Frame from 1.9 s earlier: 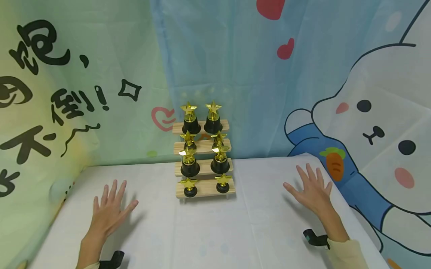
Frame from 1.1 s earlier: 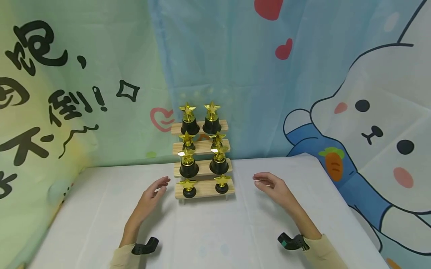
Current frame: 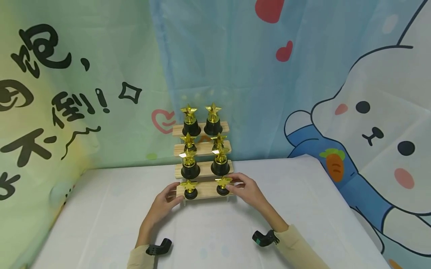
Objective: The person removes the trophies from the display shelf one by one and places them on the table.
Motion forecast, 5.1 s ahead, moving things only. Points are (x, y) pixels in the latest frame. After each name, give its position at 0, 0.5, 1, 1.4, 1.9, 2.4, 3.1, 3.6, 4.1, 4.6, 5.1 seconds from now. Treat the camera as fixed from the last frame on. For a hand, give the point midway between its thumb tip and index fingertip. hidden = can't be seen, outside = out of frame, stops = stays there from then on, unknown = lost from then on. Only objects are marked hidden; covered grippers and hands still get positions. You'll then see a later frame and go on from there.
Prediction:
small gold star trophy: (223, 185) (225, 186) (224, 191) (215, 199) (198, 213) (187, 223) (183, 226) stops
right hand: (235, 179) (235, 179) (235, 183) (226, 191) (209, 201) (196, 212) (193, 218) (195, 221) (194, 220) (204, 197) (209, 181)

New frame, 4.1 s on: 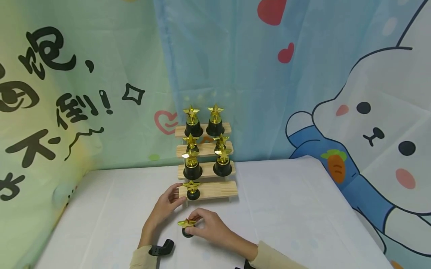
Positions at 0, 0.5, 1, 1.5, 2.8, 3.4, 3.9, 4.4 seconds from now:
small gold star trophy: (193, 191) (193, 191) (193, 191) (192, 190) (205, 201) (213, 213) (211, 220) (211, 224)
right hand: (197, 220) (207, 197) (211, 182) (203, 184) (216, 193) (223, 204) (222, 210) (221, 214)

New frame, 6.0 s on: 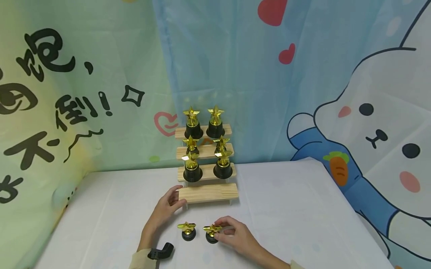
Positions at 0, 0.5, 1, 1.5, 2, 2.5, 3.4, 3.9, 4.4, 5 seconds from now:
large gold star trophy: (223, 165) (223, 165) (223, 165) (223, 165) (223, 165) (223, 165) (225, 176) (230, 186) (236, 201) (237, 210)
right hand: (223, 225) (236, 200) (247, 164) (242, 152) (235, 152) (235, 153) (238, 162) (243, 172) (249, 186) (251, 195)

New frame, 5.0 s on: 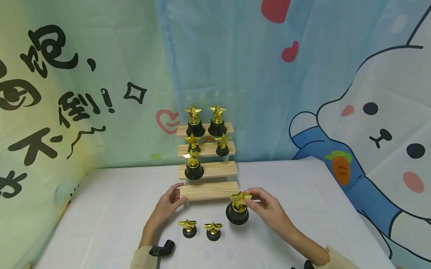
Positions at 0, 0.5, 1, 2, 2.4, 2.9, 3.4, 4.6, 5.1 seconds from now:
large gold star trophy: (238, 208) (237, 215) (236, 220) stops
right hand: (252, 194) (249, 200) (247, 206) (248, 210) (250, 207) (251, 181) (229, 160) (203, 153) (204, 154)

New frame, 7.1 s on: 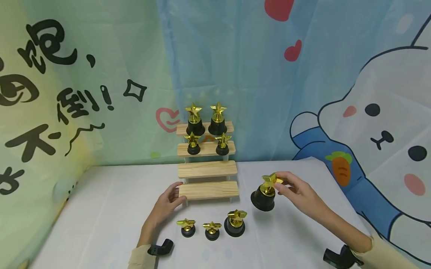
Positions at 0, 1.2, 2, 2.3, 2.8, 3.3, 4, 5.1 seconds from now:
large gold star trophy: (265, 193) (264, 220) stops
right hand: (279, 179) (274, 205) (274, 208) (276, 201) (273, 179) (258, 154) (236, 137) (234, 139)

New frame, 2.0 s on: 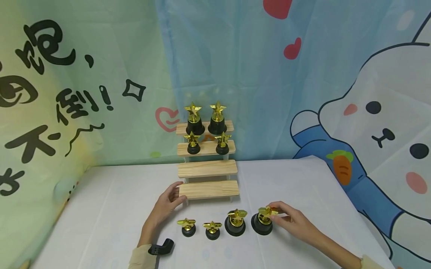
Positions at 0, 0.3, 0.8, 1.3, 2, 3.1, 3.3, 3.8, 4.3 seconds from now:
small gold star trophy: (222, 143) (222, 143) (222, 143) (222, 143) (222, 143) (222, 144) (222, 144) (214, 155) (202, 182)
right hand: (275, 207) (277, 200) (273, 178) (258, 154) (235, 136) (234, 138) (233, 138) (227, 148) (215, 174)

